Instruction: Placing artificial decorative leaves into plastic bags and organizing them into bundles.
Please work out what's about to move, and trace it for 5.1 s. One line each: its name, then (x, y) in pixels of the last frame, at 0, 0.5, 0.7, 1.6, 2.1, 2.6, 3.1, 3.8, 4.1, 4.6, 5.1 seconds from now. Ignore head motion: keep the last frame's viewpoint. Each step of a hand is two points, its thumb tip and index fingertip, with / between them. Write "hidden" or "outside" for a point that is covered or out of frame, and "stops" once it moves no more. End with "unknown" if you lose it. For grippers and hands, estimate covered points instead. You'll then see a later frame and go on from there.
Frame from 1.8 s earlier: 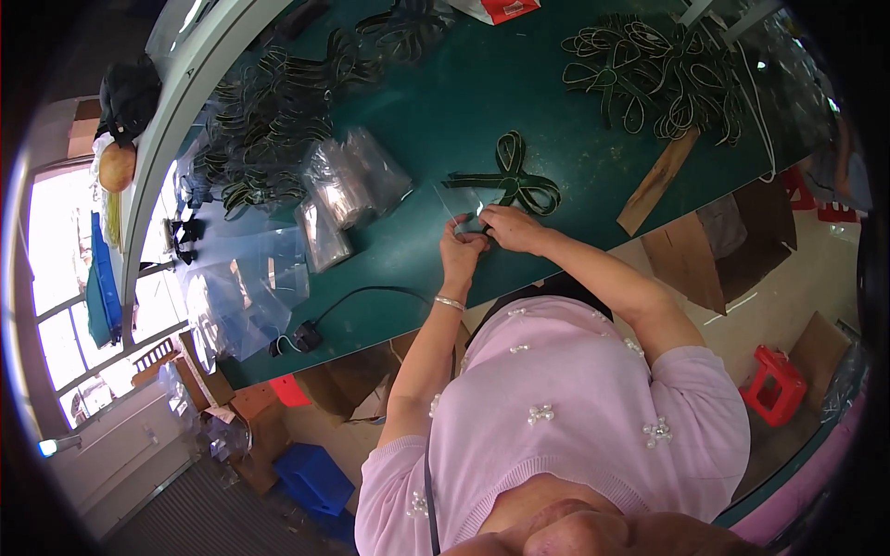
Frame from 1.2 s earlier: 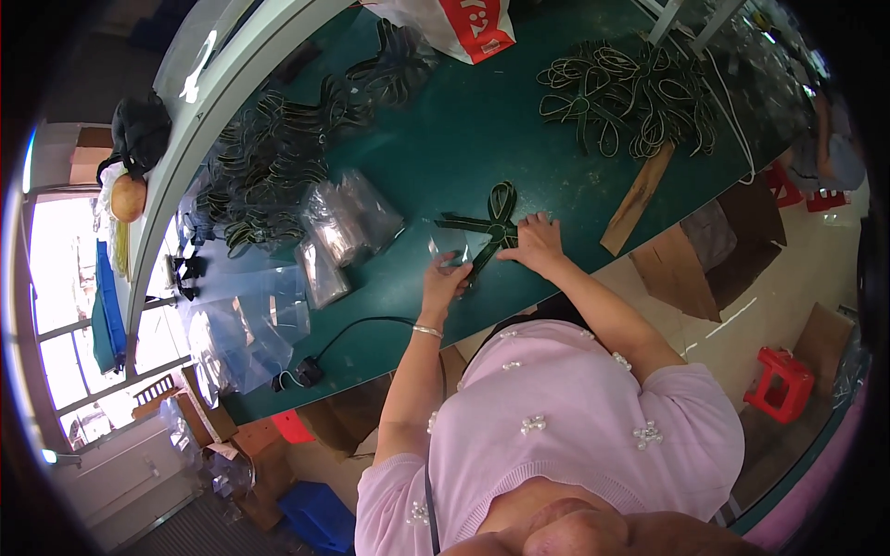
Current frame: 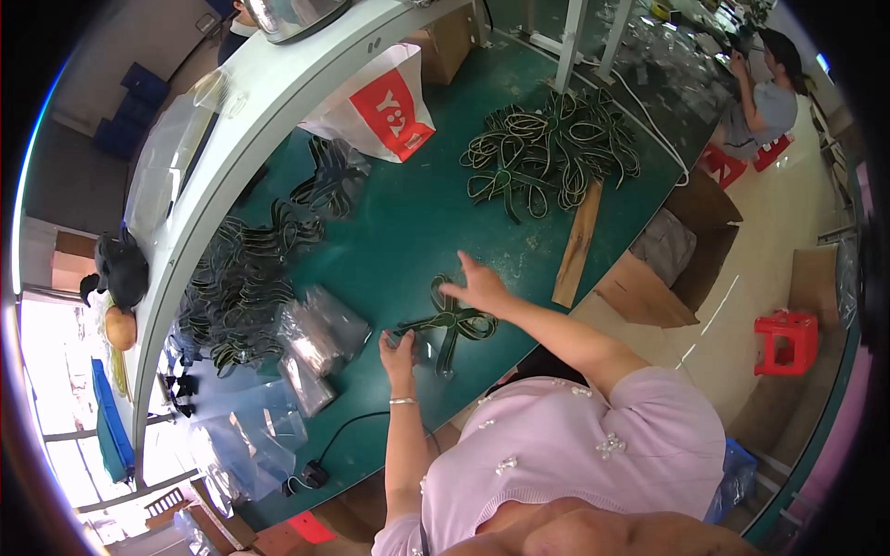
green gold-edged ribbon bow: hidden hidden hidden hidden (627, 163) (626, 173) (471, 306) (448, 311) stops
narrow clear plastic sleeve: (414, 347) (413, 353) (412, 353) (412, 349) (411, 348) (410, 372) (422, 360) (423, 365) (421, 364) (415, 356) (415, 357)
left hand: (409, 336)/(390, 331) (403, 351)/(386, 350) (406, 349)/(389, 348) (414, 354)/(396, 349) (405, 350)/(393, 348) (398, 365)/(389, 364) (391, 335)/(391, 335) (387, 337)/(384, 334) (386, 338)/(383, 336) (394, 334)/(387, 328) (410, 360)/(391, 355)
right hand: (446, 287)/(460, 250) (556, 133)/(546, 117) (563, 123)/(556, 111) (561, 133)/(566, 123) (641, 161)/(645, 176) (643, 172)/(644, 168) (431, 306)/(434, 291) (411, 331)/(401, 323) (416, 335)/(404, 329) (414, 336)/(409, 328) (425, 349)/(410, 332)

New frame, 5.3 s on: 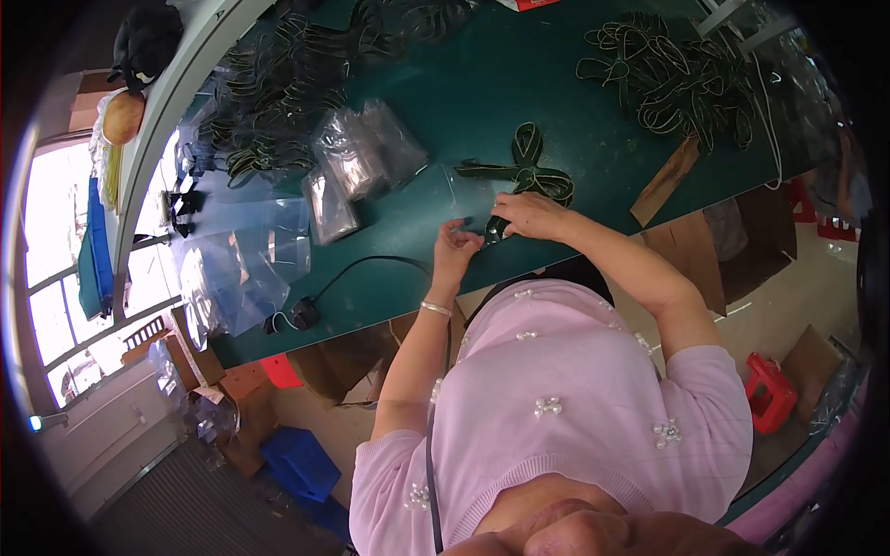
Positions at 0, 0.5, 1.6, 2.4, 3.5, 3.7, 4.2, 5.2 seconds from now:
green gold-edged ribbon bow: hidden hidden hidden hidden (711, 82) (724, 82) (730, 106) (692, 108)
left hand: (479, 238)/(462, 221) (479, 239)/(463, 224) (470, 155)/(459, 157) (493, 226)/(465, 199) (460, 205)/(452, 200) stops
right hand: (507, 234)/(501, 219) (495, 226)/(495, 214) (519, 178)/(547, 154) (545, 222)/(551, 176) (707, 90)/(712, 75) (724, 92)/(733, 82) (740, 104)/(745, 100) (700, 110)/(705, 116)

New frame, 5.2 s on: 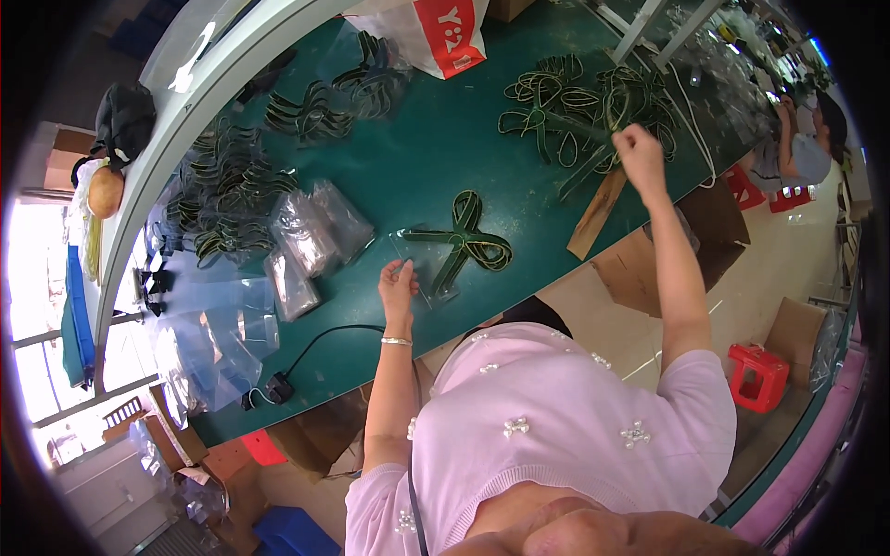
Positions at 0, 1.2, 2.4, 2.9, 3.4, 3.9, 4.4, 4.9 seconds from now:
green gold-edged ribbon bow: (609, 136) (486, 224) (472, 224) (471, 226) (469, 225) (469, 227) (471, 230) hidden
narrow clear plastic sleeve: (424, 264) (426, 274) (419, 254) (417, 253) stops
left hand: (410, 264)/(403, 263) (399, 242)/(392, 238) (415, 246)/(385, 232) (432, 296)/(426, 290) (432, 293)/(426, 286) (433, 297)/(424, 284) (436, 294)/(428, 284) (428, 267)/(412, 260)
right hand: (616, 136)/(623, 140) (432, 226)/(427, 216) (419, 233)/(416, 221) (445, 290)/(442, 276) (437, 279)/(441, 267) (436, 281)/(441, 270) (445, 293)/(438, 275) (472, 252)/(493, 220)

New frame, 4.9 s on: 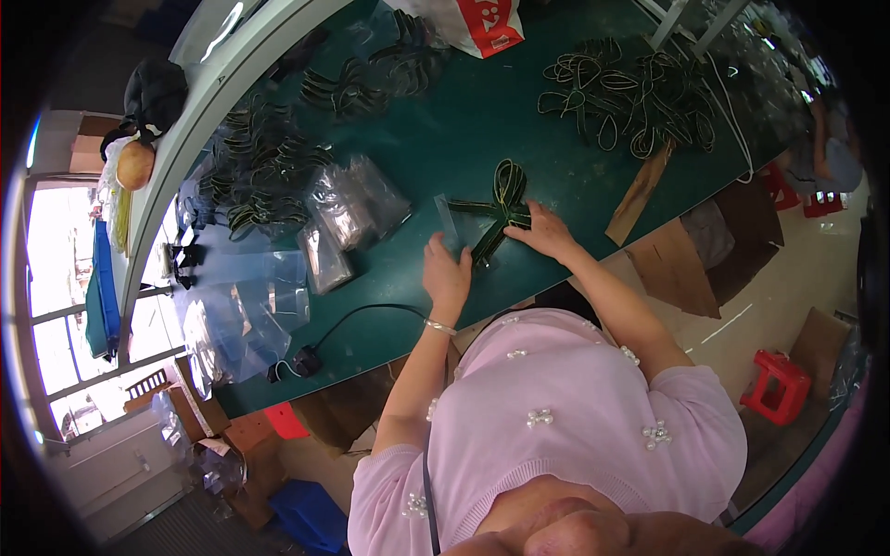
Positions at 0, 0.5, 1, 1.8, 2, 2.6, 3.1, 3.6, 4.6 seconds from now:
green gold-edged ribbon bow stack: (506, 213) (512, 211) (508, 209) (508, 215) (496, 213) (502, 225) (505, 225) (571, 195) (533, 172)
narrow clear plastic sleeve: (451, 227) (448, 214) (453, 219) (460, 227) (450, 216) (485, 221) (481, 199) (531, 167) (471, 180)
large clear plastic bag: hidden hidden hidden hidden hidden (241, 305) (255, 288) (201, 291) (502, 244)
left hand: (463, 246)/(447, 239) (492, 207)/(487, 207) (500, 206)/(490, 200) (479, 229)/(477, 226) (478, 228)/(474, 224) (456, 218)/(449, 208) (256, 241)/(242, 255) (182, 316)/(181, 314) (453, 270)/(464, 263)
right hand: (508, 233)/(530, 202) (506, 235)/(529, 209) (507, 238)/(528, 210) (511, 240)/(529, 211) (497, 223)/(515, 198) (512, 208)/(519, 205) (519, 196)/(522, 192) (578, 180)/(573, 173) (544, 182)/(558, 148)

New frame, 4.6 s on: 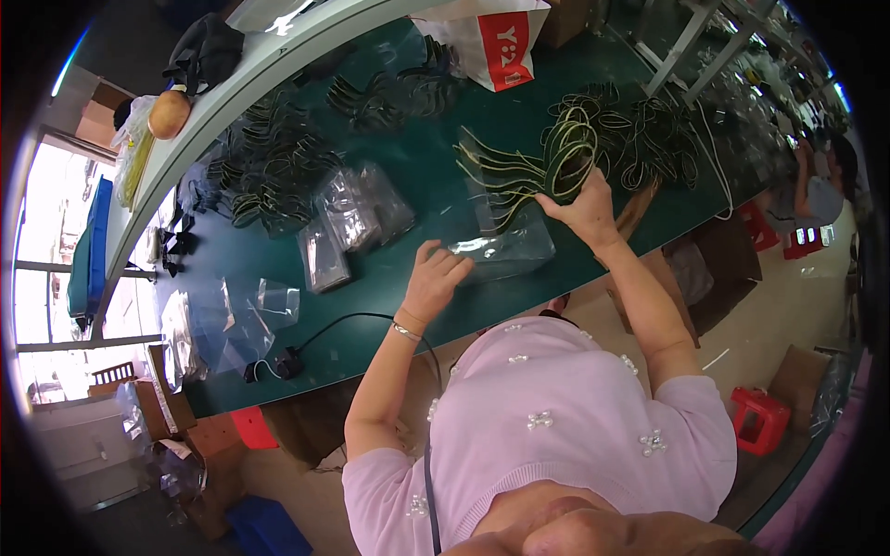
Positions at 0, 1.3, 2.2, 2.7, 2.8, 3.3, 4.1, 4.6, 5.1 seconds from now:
green gold-edged ribbon bow stack: (545, 174) (553, 217) (546, 218) (494, 223) (487, 222) (512, 226) (500, 204) (497, 199) (481, 219)
large clear plastic bag: (503, 252) (527, 248) (539, 247) (506, 201) (496, 198) (503, 224) (487, 206) (484, 202) (472, 226)
flat wooden stick: (637, 208) (637, 208) (637, 208) (637, 208) (637, 208) (637, 208) (637, 208) (625, 232) (597, 163)
left hand: (457, 271)/(468, 265) (499, 229)/(490, 210) (509, 246)/(508, 232) (449, 243)/(447, 223) (441, 249)/(432, 224) (482, 264)/(486, 208) (480, 243)/(477, 202) (481, 239)/(473, 204) (458, 270)/(422, 211)
right hand: (547, 195)/(562, 166) (571, 242)/(572, 208) (562, 224)/(561, 215) (503, 230)/(503, 220) (493, 228)/(493, 218) (537, 240)/(522, 194) (601, 255)/(612, 229) (609, 268)/(600, 252) (704, 133)/(673, 114)

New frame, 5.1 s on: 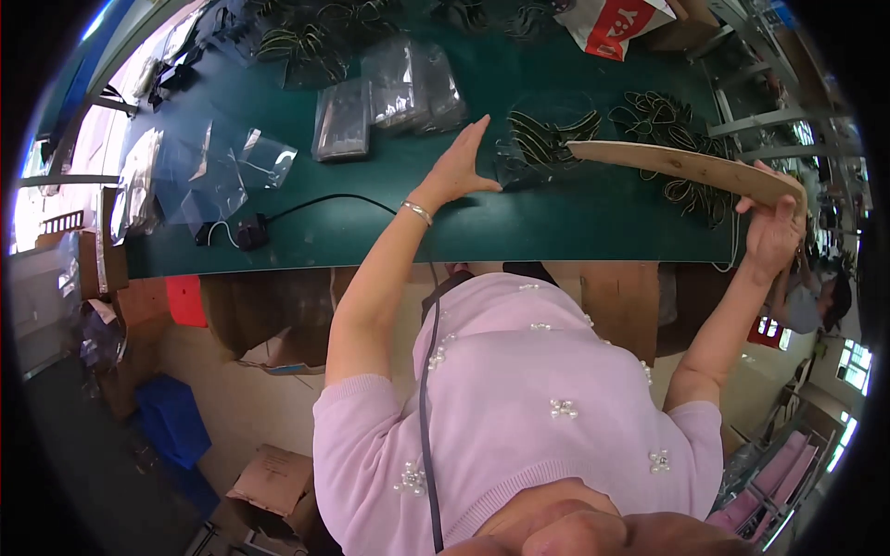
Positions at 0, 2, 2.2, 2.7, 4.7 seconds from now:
green gold-edged ribbon bow stack: (553, 140) (553, 140) (553, 140) (553, 140) (521, 27)
large clear plastic bag: (545, 142) (545, 142) (545, 142) (545, 142) (521, 21)
flat wooden stick: (684, 164) (560, 141) (559, 145) (562, 134) (608, 78)
left hand: (496, 191)/(487, 117) (525, 218)/(490, 167) (523, 220)/(489, 171) (522, 221)/(494, 177) (481, 190)/(483, 178)
right hand: (794, 202)/(774, 172) (617, 136)/(604, 118) (612, 142)/(608, 103) (565, 104)/(605, 86) (612, 94)/(634, 93)

